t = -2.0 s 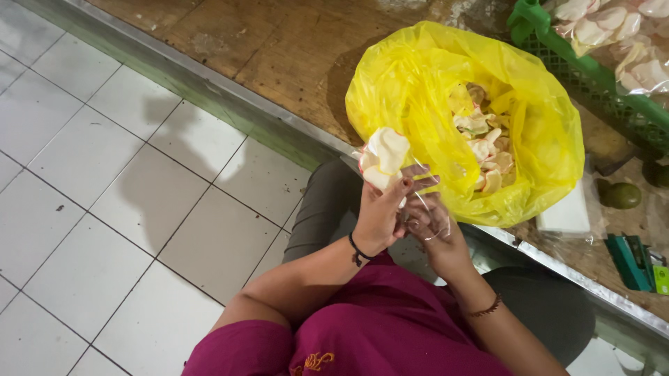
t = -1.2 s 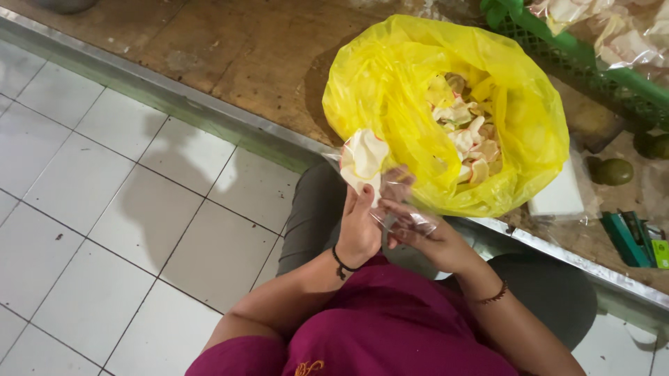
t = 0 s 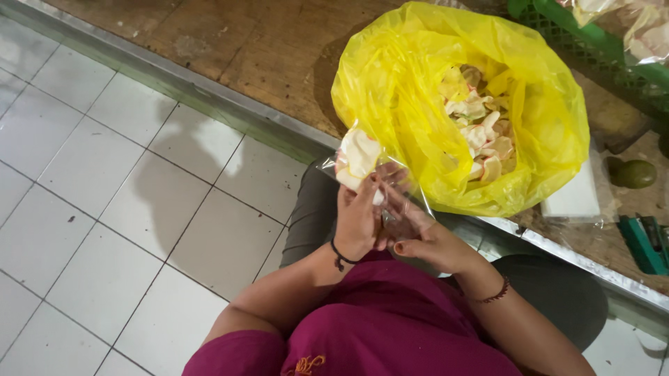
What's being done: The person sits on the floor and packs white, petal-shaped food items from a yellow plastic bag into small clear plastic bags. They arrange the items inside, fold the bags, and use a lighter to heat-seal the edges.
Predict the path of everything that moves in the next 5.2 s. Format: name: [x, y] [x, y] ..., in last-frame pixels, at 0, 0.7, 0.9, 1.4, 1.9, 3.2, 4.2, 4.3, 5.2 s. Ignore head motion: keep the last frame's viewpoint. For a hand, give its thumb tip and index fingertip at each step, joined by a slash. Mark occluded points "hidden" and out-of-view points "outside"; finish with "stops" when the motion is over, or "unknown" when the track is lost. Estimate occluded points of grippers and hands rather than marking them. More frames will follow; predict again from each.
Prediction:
small clear plastic bag of crackers: [374, 178] [331, 141] [330, 129] [342, 113] [356, 105] [362, 140] [333, 133] [334, 126] [381, 124]
white scalloped cracker: hidden hidden hidden [531, 103] [485, 149] [453, 185] hidden hidden hidden
left hand: [370, 173]/[378, 158] [324, 135]/[334, 122] [321, 125]/[332, 112] [335, 106]/[343, 92] [354, 99]/[359, 85] [352, 136]/[363, 120] [326, 131]/[340, 116] [328, 127]/[340, 113] [372, 121]/[381, 106]
right hand: [394, 251]/[383, 187] [528, 133]/[517, 122] [516, 141]/[509, 134] [554, 100]/[547, 95] [505, 163]/[502, 150] [473, 203]/[474, 193] [546, 138]/[547, 124] [517, 122]/[515, 108] [529, 184]/[533, 173]

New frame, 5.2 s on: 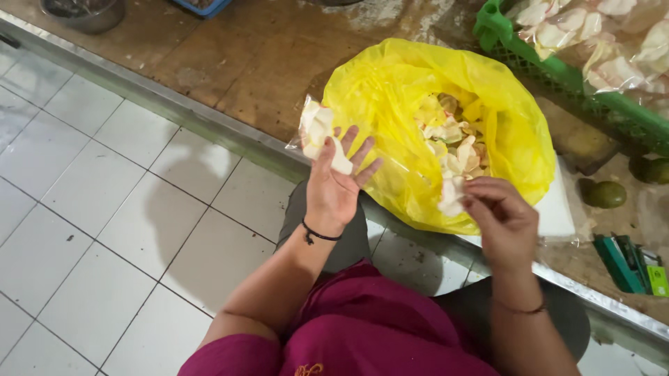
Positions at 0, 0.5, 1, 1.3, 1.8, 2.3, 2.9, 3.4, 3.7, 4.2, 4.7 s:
small clear plastic bag of crackers: [337, 146] [353, 162] [361, 166] [366, 171] [373, 182] [386, 189] [387, 201] [393, 209] stops
white petal-shaped cracker: [452, 195] [434, 197] [418, 201] [404, 206] [394, 200] [405, 204] [404, 208] [403, 216] [403, 220] [402, 226] [406, 217]
left hand: [326, 144]/[338, 130] [343, 158]/[353, 138] [352, 162]/[357, 142] [361, 172]/[359, 146] [367, 180]/[371, 154] [380, 187]/[382, 167] [391, 201]/[387, 181] [361, 207]/[394, 195] [378, 202]/[383, 185] [378, 208]/[386, 191] [380, 213]/[376, 187]
right hand: [469, 201]/[471, 191] [438, 207]/[448, 203] [429, 210]/[439, 206] [417, 211]/[417, 206] [408, 228]/[405, 217] [405, 220]/[395, 205] [405, 237]/[405, 216] [407, 246]/[394, 218] [410, 251]/[398, 226] [407, 255]/[390, 235] [423, 243]/[411, 229]

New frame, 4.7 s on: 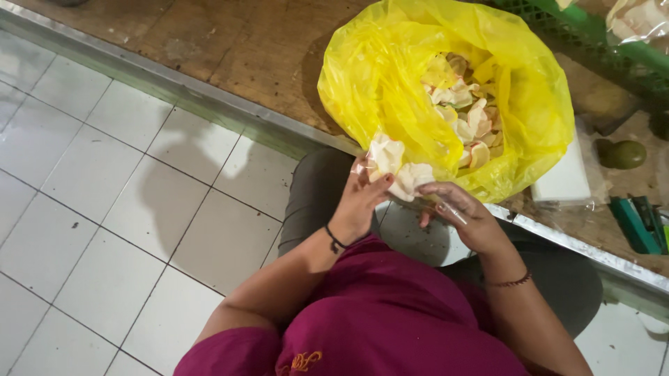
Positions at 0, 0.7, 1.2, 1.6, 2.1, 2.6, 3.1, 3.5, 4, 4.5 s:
small clear plastic bag of crackers: [403, 175] [402, 199] [402, 193] [404, 196] [403, 195] [398, 198] [388, 194] [385, 194] [377, 189] [356, 180]
white petal-shaped cracker: [416, 178] [406, 201] [410, 193] [409, 195] [408, 193] [398, 198] [387, 191] [386, 191] [377, 185] hidden
left hand: [390, 175]/[383, 148] [389, 194]/[388, 172] [398, 196]/[389, 175] [394, 204]/[386, 178] [371, 177]/[379, 168] [374, 183]/[374, 182] [376, 188]/[365, 169] [379, 194]/[362, 166] [372, 191]/[355, 152] [336, 165]/[344, 150]
right hand: [435, 204]/[421, 191] [428, 225]/[412, 211] [425, 209]/[427, 201] [426, 205]/[425, 198] [426, 207]/[423, 201] [421, 208]/[420, 199] [418, 210]/[403, 198] [415, 215]/[404, 201] [405, 218]/[391, 198] [399, 232]/[369, 218]

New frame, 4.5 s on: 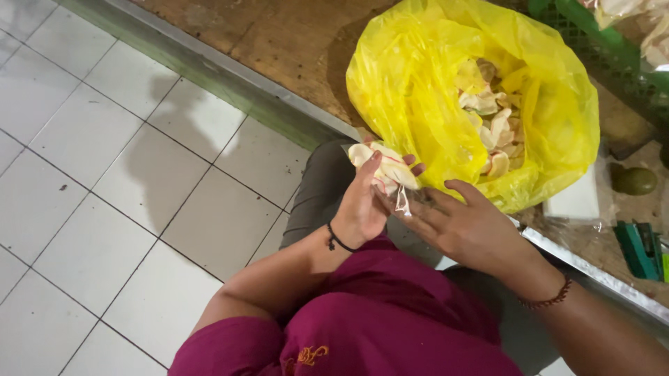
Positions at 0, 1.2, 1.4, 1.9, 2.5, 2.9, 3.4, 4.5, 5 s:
small clear plastic bag of crackers: [389, 173] [357, 62] [377, 66] [416, 120] [419, 152] [412, 158] [409, 166] [398, 155] [386, 154]
cream petal-shaped cracker: hidden [543, 91] [523, 141] [467, 179] [435, 185] [429, 176] [418, 181] [408, 167] [396, 168]
left hand: [373, 156]/[379, 142] [340, 47]/[330, 22] [366, 49]/[355, 20] [413, 112]/[389, 58] [419, 157]/[405, 94] [411, 159]/[393, 98] [399, 181]/[392, 112] [424, 173]/[419, 140] [399, 172]/[402, 160]
right hand: [432, 230]/[404, 213] [541, 105]/[552, 94] [536, 157]/[555, 134] [481, 196]/[475, 190] [447, 202]/[430, 203] [442, 193]/[441, 185] [433, 192]/[420, 179] [430, 184]/[426, 178] [426, 193]/[428, 175]

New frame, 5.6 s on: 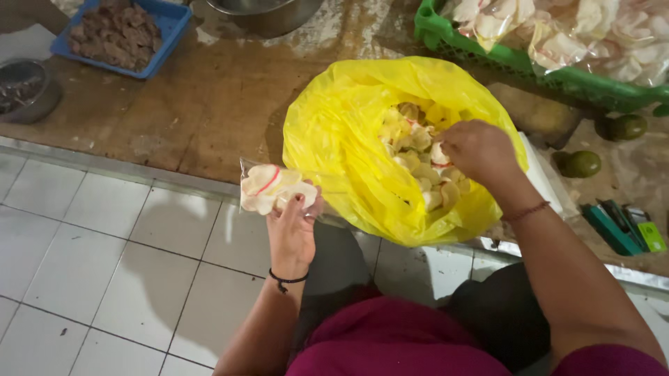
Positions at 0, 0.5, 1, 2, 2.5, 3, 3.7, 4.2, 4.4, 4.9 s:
small clear plastic bag of crackers: [284, 191] [304, 137] [368, 120] [387, 128] [392, 131] [396, 143] [397, 150] [393, 152] [393, 156] [399, 161]
cream petal-shaped cracker: [298, 194] [322, 142] [388, 126] [405, 133] [409, 138] [409, 148] [415, 159] [412, 160] [413, 162] hidden
white curled cracker: hidden [435, 115] [461, 128] [469, 129] [477, 142] [510, 148] [489, 176] [473, 164] [448, 164] [426, 167]
left hand: [299, 197]/[291, 179] [324, 143]/[319, 129] [385, 132]/[385, 116] [406, 133]/[407, 125] [401, 135]/[408, 124] [390, 139]/[405, 131] [402, 155]/[411, 140] [404, 154]/[414, 144] [403, 159]/[412, 142] [414, 164]/[418, 150]
right hand: [439, 143]/[432, 139] [450, 114]/[445, 110] [485, 124]/[487, 118] [495, 130]/[497, 126] [505, 136]/[506, 133] [542, 147]/[546, 140] [515, 168]/[513, 164] [502, 159]/[502, 156] [477, 171]/[480, 165] [463, 191]/[441, 171]

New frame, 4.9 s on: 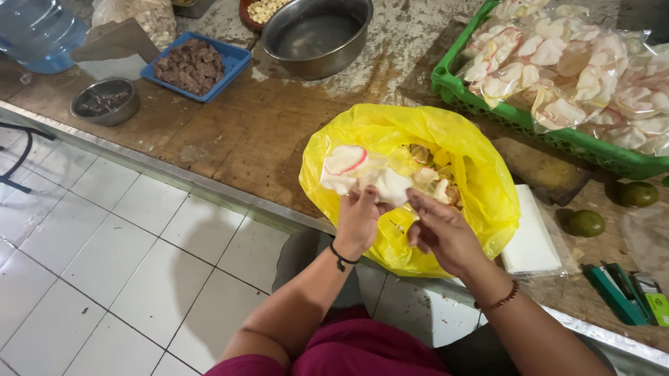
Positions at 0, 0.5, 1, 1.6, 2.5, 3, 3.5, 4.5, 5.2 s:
small clear plastic bag of crackers: [366, 176] [354, 178] [353, 178] [353, 182] [359, 205] [291, 179] [258, 154] [291, 140] [284, 144]
white curled cracker: [393, 187] [380, 185] [374, 197] [368, 192] hidden hidden hidden hidden hidden
left hand: [373, 177]/[382, 169] [380, 197]/[378, 182] [402, 206]/[400, 187] [387, 201]/[398, 179] [339, 187]/[377, 190] [287, 180]/[305, 174] [255, 159]/[272, 151] [286, 143]/[300, 137] [285, 146]/[295, 139]
right hand: [422, 211]/[407, 192] [405, 235]/[395, 195] [401, 244]/[387, 213] [394, 241]/[385, 214] [397, 245]/[384, 232] [408, 183]/[396, 179] [412, 182]/[416, 180] [424, 195]/[422, 191] [419, 183]/[412, 174]

